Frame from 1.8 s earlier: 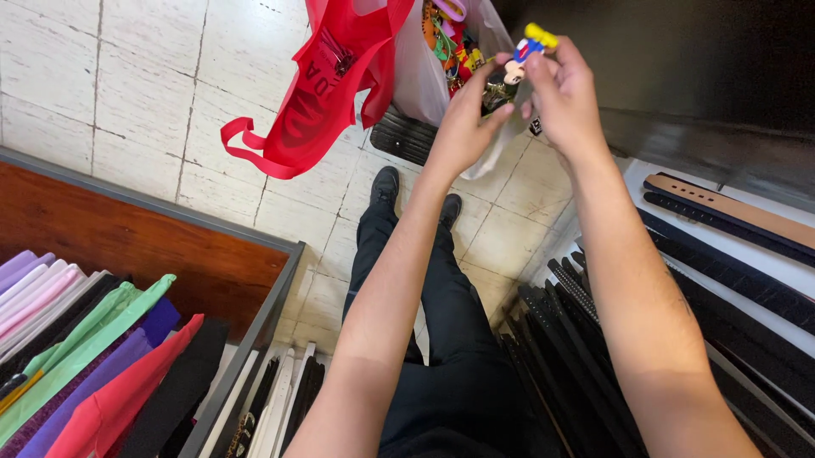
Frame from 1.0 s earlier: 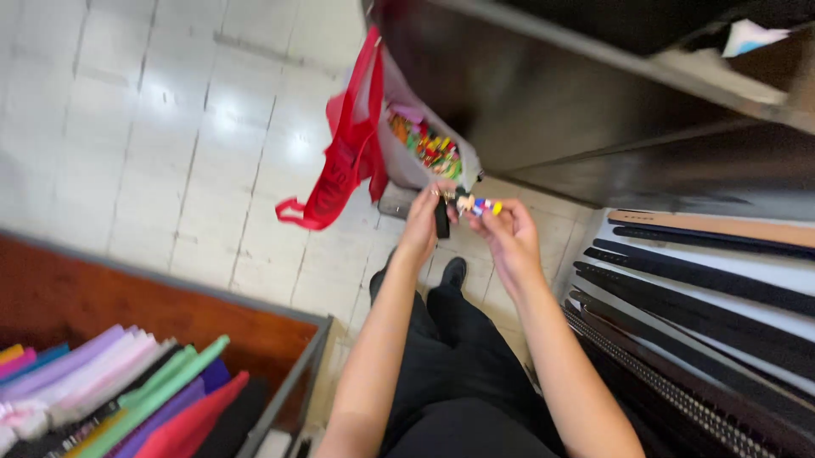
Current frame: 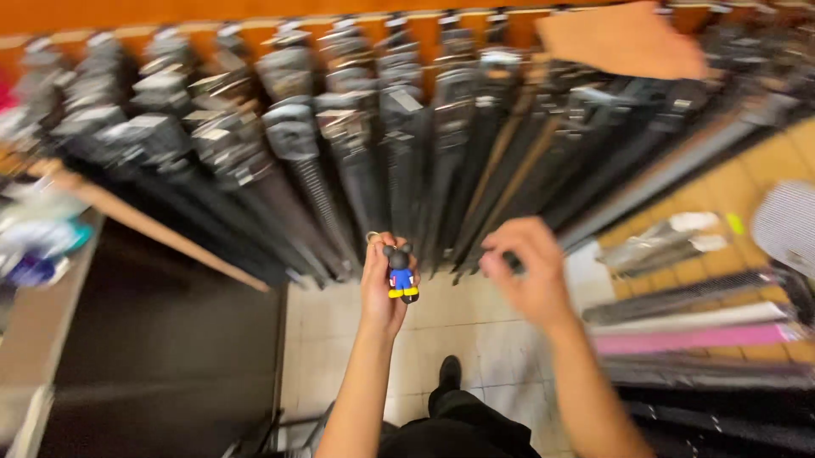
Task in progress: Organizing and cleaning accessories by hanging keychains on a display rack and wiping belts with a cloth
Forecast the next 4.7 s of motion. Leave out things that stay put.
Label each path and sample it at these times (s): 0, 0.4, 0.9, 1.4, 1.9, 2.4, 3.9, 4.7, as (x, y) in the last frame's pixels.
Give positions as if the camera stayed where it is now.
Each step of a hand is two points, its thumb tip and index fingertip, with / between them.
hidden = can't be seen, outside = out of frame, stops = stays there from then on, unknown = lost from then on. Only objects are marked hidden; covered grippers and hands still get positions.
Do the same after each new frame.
Mickey Mouse keychain: (401, 272) (529, 222) (515, 219) (448, 172) (469, 233) (474, 215) (478, 200) (535, 244)
orange cleaning cloth: (620, 41) (612, 31) (687, 124) (487, 200) (502, 187) (559, 233) (510, 219) (566, 244)
left hand: (377, 244)/(389, 245) (516, 188)/(522, 195) (507, 175)/(512, 188) (433, 155)/(447, 160) (472, 179)/(478, 180) (453, 177)/(460, 187) (493, 200)/(498, 181) (522, 257)/(516, 254)
right hand: (485, 252)/(493, 257) (616, 79)/(614, 48) (637, 181)/(666, 143) (509, 232)/(486, 216) (486, 246)/(487, 218) (591, 243)/(599, 233) (516, 245)/(517, 228) (566, 228)/(555, 223)

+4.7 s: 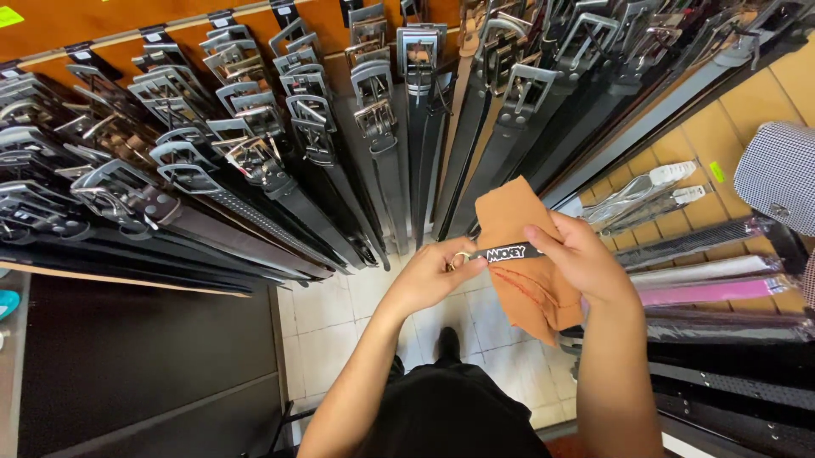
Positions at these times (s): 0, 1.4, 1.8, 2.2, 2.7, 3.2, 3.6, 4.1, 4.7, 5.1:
Mickey Mouse keychain: (497, 254) (503, 246) (515, 248) (468, 282) (484, 251) (478, 222) (471, 214) (488, 225) (446, 257) (398, 274)
orange cleaning cloth: (525, 261) (493, 241) (526, 239) (595, 218) (530, 270) outside outside stops
left hand: (484, 270)/(478, 267) (494, 261)/(471, 273) (502, 263)/(498, 282) (470, 223)/(474, 248) (460, 202)/(480, 212) (476, 152)/(512, 146) (492, 203)/(485, 222) (513, 228)/(504, 228) (447, 258)/(448, 239) (410, 284)/(405, 257)
right hand: (527, 235)/(515, 230) (502, 233)/(507, 217) (536, 223)/(547, 211) (588, 237)/(598, 217) (561, 276)/(556, 251) (548, 38)/outside (488, 210)/(469, 185) (506, 211)/(504, 218) (453, 218)/(452, 220) (413, 226)/(418, 234)

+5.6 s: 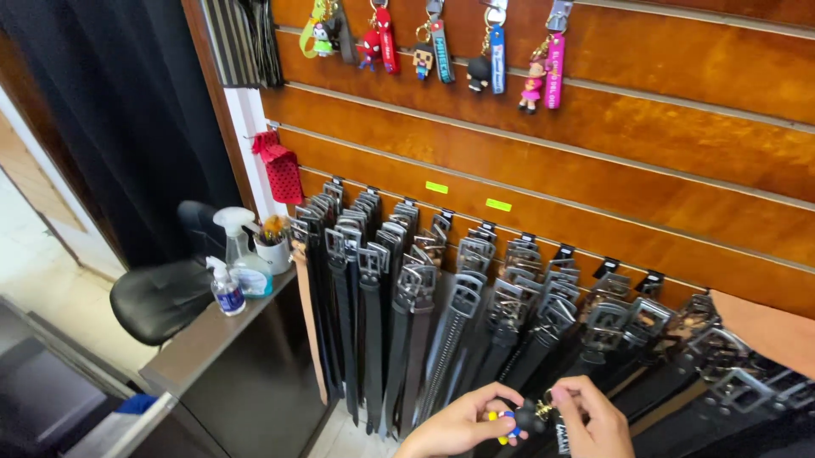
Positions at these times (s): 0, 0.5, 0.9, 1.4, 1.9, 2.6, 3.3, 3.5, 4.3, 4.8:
Mickey Mouse keychain: (522, 420) (487, 411) (510, 437) (541, 444) (533, 400) (493, 306) outside outside outside outside
left hand: (514, 422)/(525, 406) (475, 422)/(485, 400) (504, 455)/(511, 429) unknown
right hand: (559, 393)/(553, 396) (522, 391)/(517, 398) (545, 414)/(542, 425) (576, 421)/(572, 425) (563, 374)/(559, 384) (529, 255)/(519, 258) outside outside outside outside

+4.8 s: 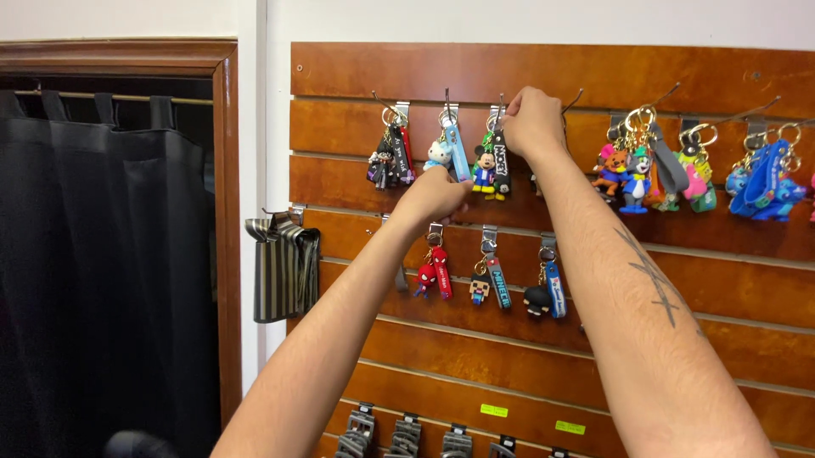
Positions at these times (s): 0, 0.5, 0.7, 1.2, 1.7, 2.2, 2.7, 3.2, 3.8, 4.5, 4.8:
Mickey Mouse keychain: (488, 165) (513, 166) (513, 166) hidden hidden hidden hidden hidden hidden hidden hidden
left hand: (471, 186)/(468, 209) (482, 210)/(480, 216) (511, 316)/(498, 303) outside unknown
right hand: (507, 119)/(512, 118) (566, 100)/(566, 105) (645, 138)/(645, 154) unknown

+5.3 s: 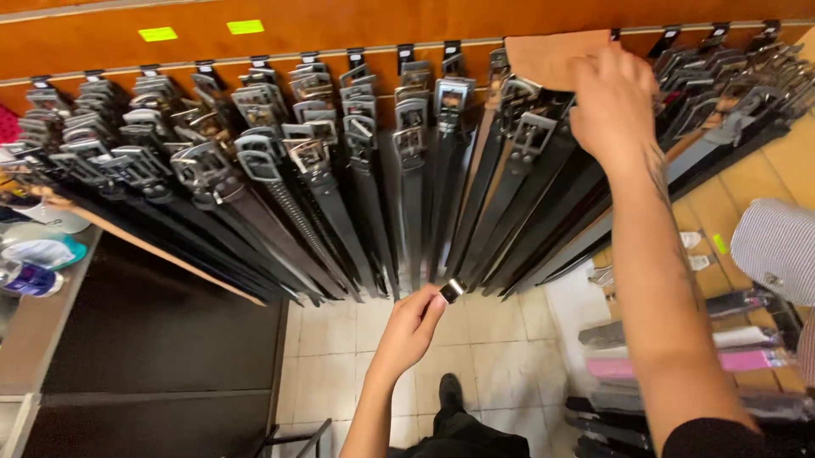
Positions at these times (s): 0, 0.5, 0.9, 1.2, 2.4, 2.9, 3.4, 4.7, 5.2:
orange cleaning cloth: (560, 57) (573, 38) (393, 210) (502, 170) (429, 266) (426, 223) (436, 263) (551, 54) (558, 46)
metal slatwall hook: (451, 291) (469, 235) (421, 205) (386, 182) (432, 221) (430, 229) (428, 236) (443, 228) (436, 182)
left hand: (441, 299)/(436, 317) (460, 242)/(469, 254) (407, 233)/(418, 221) (377, 195)/(386, 205) (428, 228)/(443, 219) (414, 243)/(416, 227) (429, 243)/(430, 228) (436, 225)/(454, 236) (430, 172)/(432, 185)
right hand: (580, 109)/(572, 68) (591, 95)/(582, 78) (445, 237)/(415, 210) (518, 205)/(510, 230) (434, 228)/(426, 219) (427, 258)/(430, 245) (441, 259)/(432, 243) (531, 111)/(529, 94) (453, 188)/(441, 182)

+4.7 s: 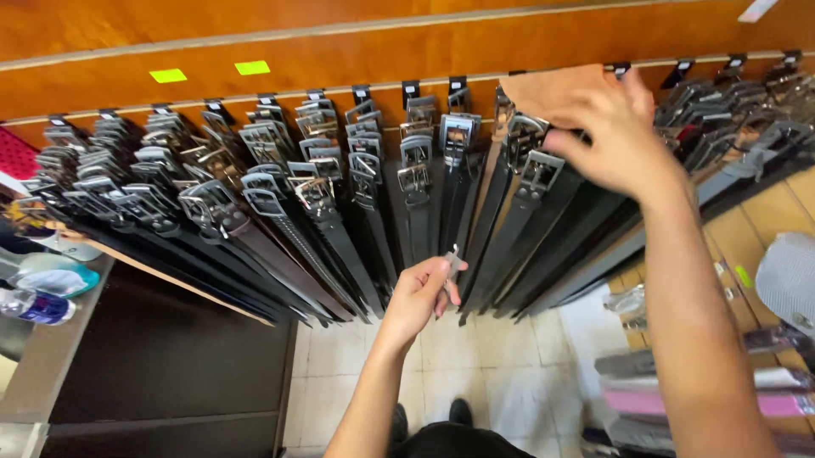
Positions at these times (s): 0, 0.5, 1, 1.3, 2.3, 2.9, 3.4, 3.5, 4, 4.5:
metal slatwall hook: (453, 263) (445, 224) (317, 89) outside outside outside outside outside outside outside
left hand: (446, 261)/(465, 271) (440, 210)/(442, 222) (344, 125)/(342, 88) outside outside outside outside outside outside outside
right hand: (545, 146)/(543, 127) (464, 232)/(451, 225) (355, 85)/(361, 89) outside outside outside outside outside outside outside

